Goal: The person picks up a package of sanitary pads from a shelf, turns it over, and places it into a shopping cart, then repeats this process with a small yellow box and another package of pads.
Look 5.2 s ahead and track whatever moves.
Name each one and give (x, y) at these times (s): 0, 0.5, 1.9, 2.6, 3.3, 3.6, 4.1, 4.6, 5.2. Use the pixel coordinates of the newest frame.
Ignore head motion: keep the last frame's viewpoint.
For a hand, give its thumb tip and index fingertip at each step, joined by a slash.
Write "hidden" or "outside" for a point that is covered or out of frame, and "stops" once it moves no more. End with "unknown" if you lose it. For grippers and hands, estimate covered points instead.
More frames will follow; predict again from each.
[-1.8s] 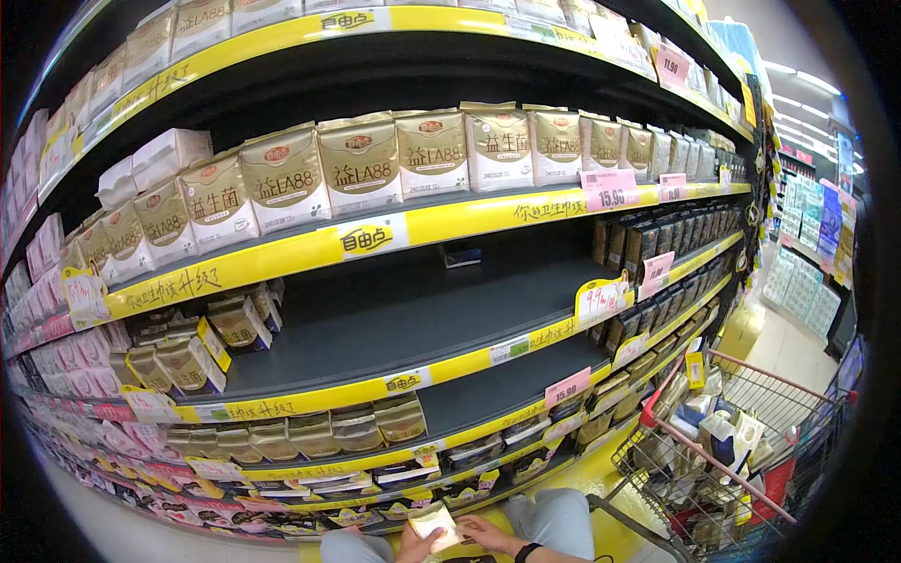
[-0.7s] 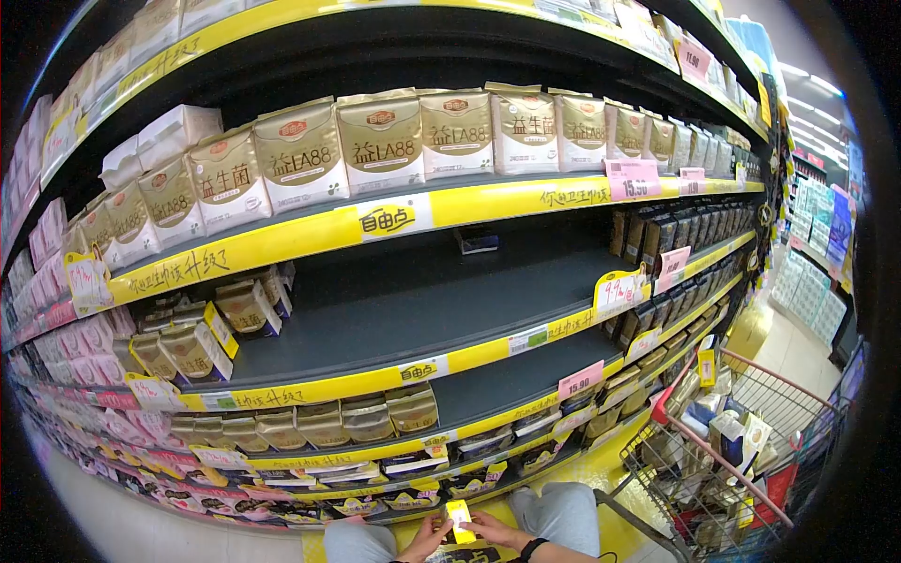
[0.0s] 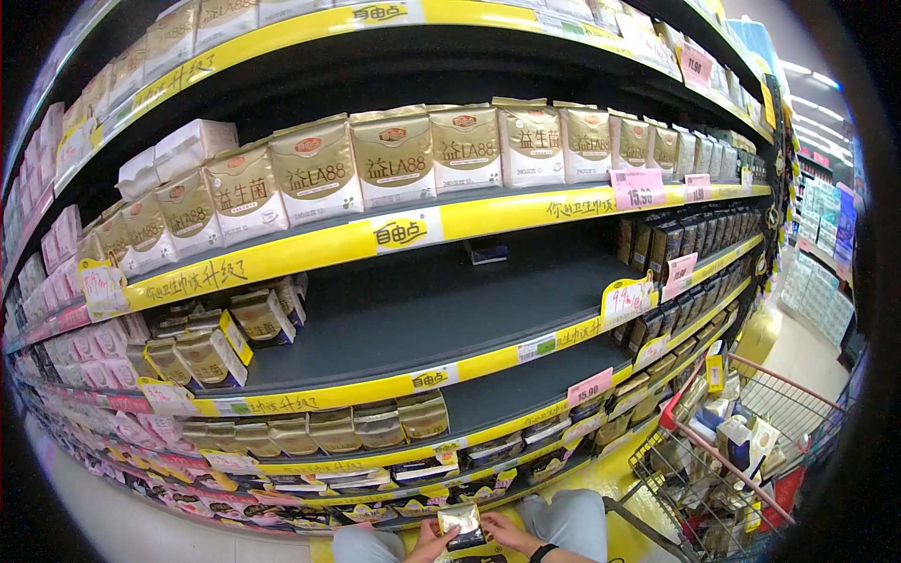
right hand: (481, 523)/(477, 520) (479, 536)/(477, 528) outside outside (479, 504)/(483, 513) (469, 531)/(470, 524) (471, 522)/(472, 515) (467, 527)/(465, 521) (480, 519)/(477, 519)

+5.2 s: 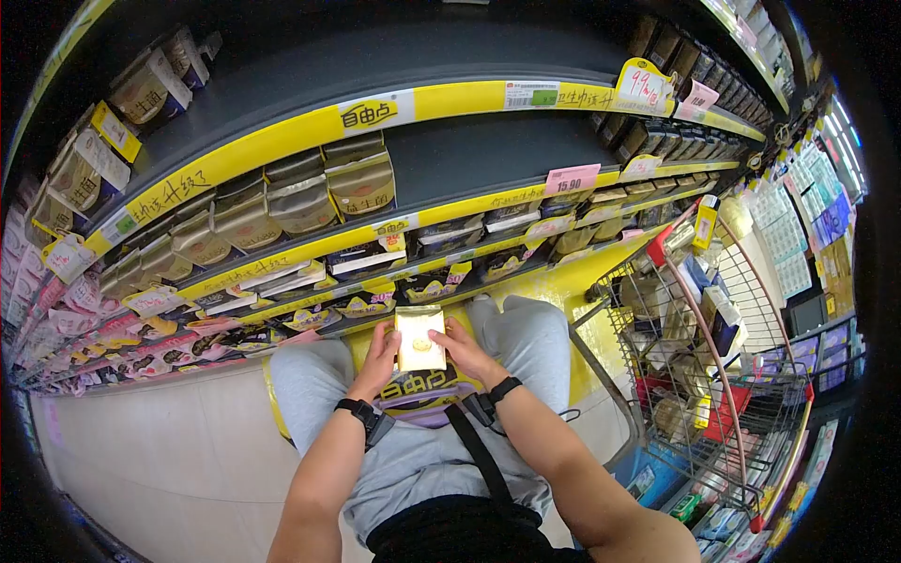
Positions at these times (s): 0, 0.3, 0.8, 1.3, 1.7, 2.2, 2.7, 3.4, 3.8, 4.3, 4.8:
gold pad pack with yellow side: (420, 338) (414, 339) (407, 348) (474, 299) (751, 266) hidden hidden hidden hidden hidden hidden
gold and white pad pack: (149, 90) (149, 90) (149, 90) (149, 90) (149, 90) (149, 90) (149, 90) (195, 70) (419, 307) (429, 320) (417, 341)
left hand: (400, 334)/(400, 325) (396, 334)/(397, 327) (408, 342)/(409, 337) (408, 341)/(408, 344) (418, 343)/(418, 344) (389, 339)/(390, 339) (154, 172)/(151, 175) (192, 85)/(190, 39) (365, 321)/(403, 293) (421, 368)/(390, 328) (423, 357)/(422, 335)
right hand: (434, 330)/(429, 329) (436, 330)/(430, 326) (425, 341)/(426, 335) (484, 316)/(477, 299) (721, 277)/(702, 253) (508, 278)/(485, 284) (478, 275)/(468, 278) (482, 283)/(475, 284) (468, 296)/(441, 305) (450, 334)/(436, 319) (427, 341)/(427, 327)

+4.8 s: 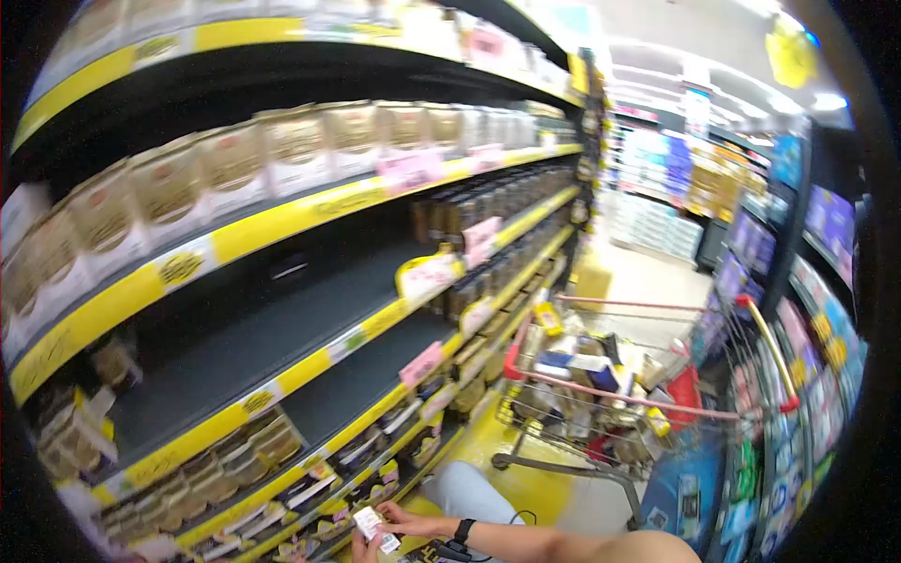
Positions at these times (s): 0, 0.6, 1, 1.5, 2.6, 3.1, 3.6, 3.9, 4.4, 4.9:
gold and white pad pack: (376, 529) (391, 525) (382, 529) (381, 538) (388, 531) (377, 525) (382, 530) (383, 534) (385, 536) (410, 483)
left hand: (380, 535)/(373, 523) (370, 535)/(373, 527) (325, 528)/(336, 529) (369, 533)/(365, 530) (377, 534)/(359, 519) (363, 529)/(354, 519) (370, 531)/(359, 519) (385, 536)/(365, 521) (383, 538)/(359, 522) (367, 528)/(362, 518)
right hand: (379, 525)/(377, 517) (394, 517)/(382, 518) (385, 530)/(379, 524) (378, 534)/(378, 524) (389, 526)/(384, 521) (390, 513)/(393, 517) (389, 521)/(393, 516) (387, 526)/(392, 521) (390, 532)/(388, 524) (422, 495)/(413, 473)

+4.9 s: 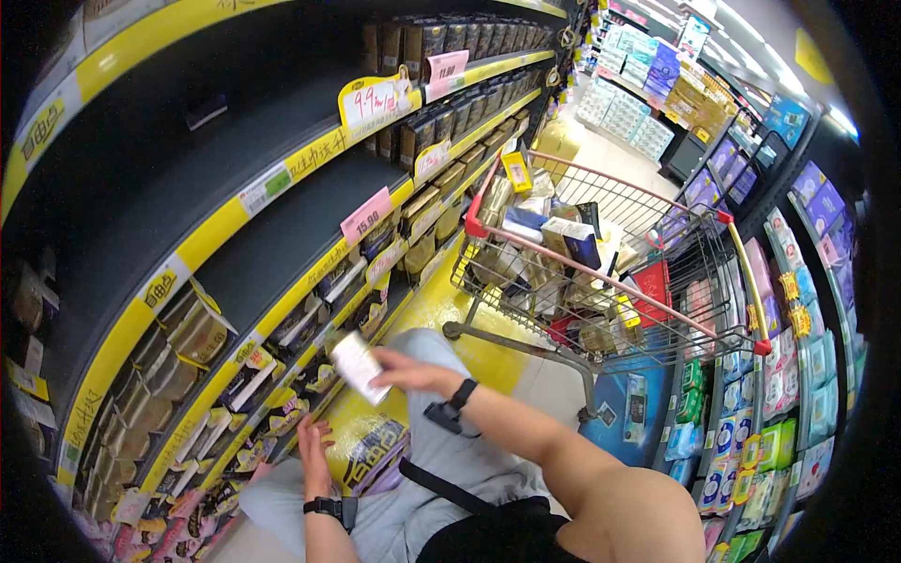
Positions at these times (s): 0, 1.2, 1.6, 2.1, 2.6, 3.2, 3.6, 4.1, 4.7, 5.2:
gold and white pad pack: (358, 366) (544, 168) stops
gold and white pad pack: (34, 300) (34, 300) (34, 300) (34, 294) (41, 284) (271, 369) (340, 426) stops
left hand: (316, 429)/(310, 415) (249, 446)/(237, 434) (64, 368)/(55, 361) (39, 297)/(15, 242) (44, 286)/(34, 246) (226, 396)/(222, 359) (329, 444)/(314, 419) (304, 439)/(298, 430) (315, 435)/(314, 435) (327, 436)/(317, 435)
right hand: (372, 384)/(360, 355) (328, 402)/(330, 414) (341, 438)/(348, 435) (343, 441)/(351, 435) (328, 449)/(332, 442) (326, 428)/(329, 442) (343, 419)/(335, 425) (328, 421)/(323, 432) (332, 427)/(326, 417) (334, 426)/(340, 415)

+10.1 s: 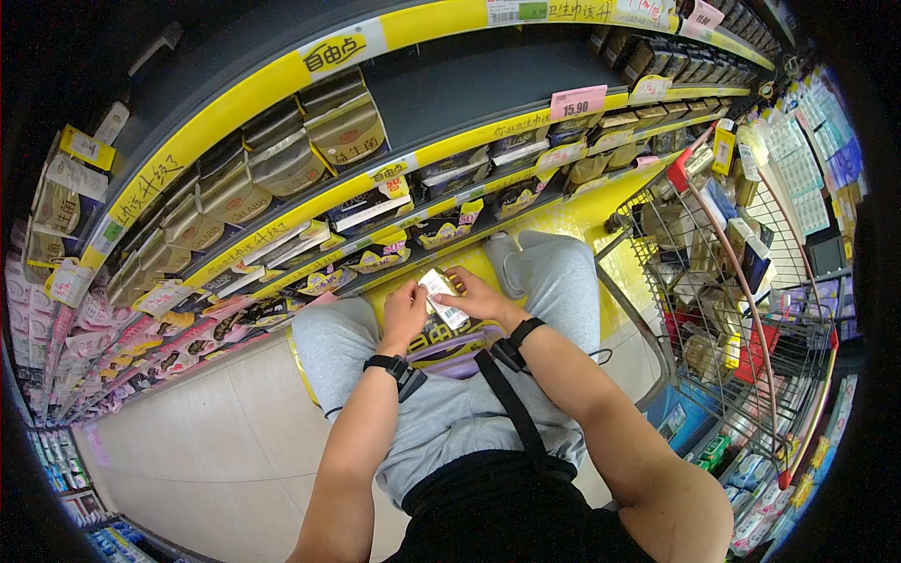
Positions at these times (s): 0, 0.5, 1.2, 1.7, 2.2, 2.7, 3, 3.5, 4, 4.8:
gold and white pad pack: (445, 298) (444, 299) (445, 298) (440, 301) (436, 288) (440, 270) (443, 299) (683, 188) hidden hidden
left hand: (422, 286)/(419, 297) (416, 289)/(414, 294) (427, 284)/(424, 276) (422, 281)/(421, 281) (428, 280)/(420, 276) (426, 280)/(419, 269) (431, 296)/(429, 280) (430, 299)/(431, 297) (439, 301)/(439, 298) (308, 240)/(302, 231)
right hand: (437, 299)/(448, 275) (437, 301)/(449, 271) (438, 296)/(447, 277) (438, 294)/(441, 279) (450, 272)/(443, 273) (464, 255)/(447, 249) (452, 283)/(435, 284) (693, 205)/(665, 175) (502, 226)/(470, 239) (421, 275)/(425, 281)

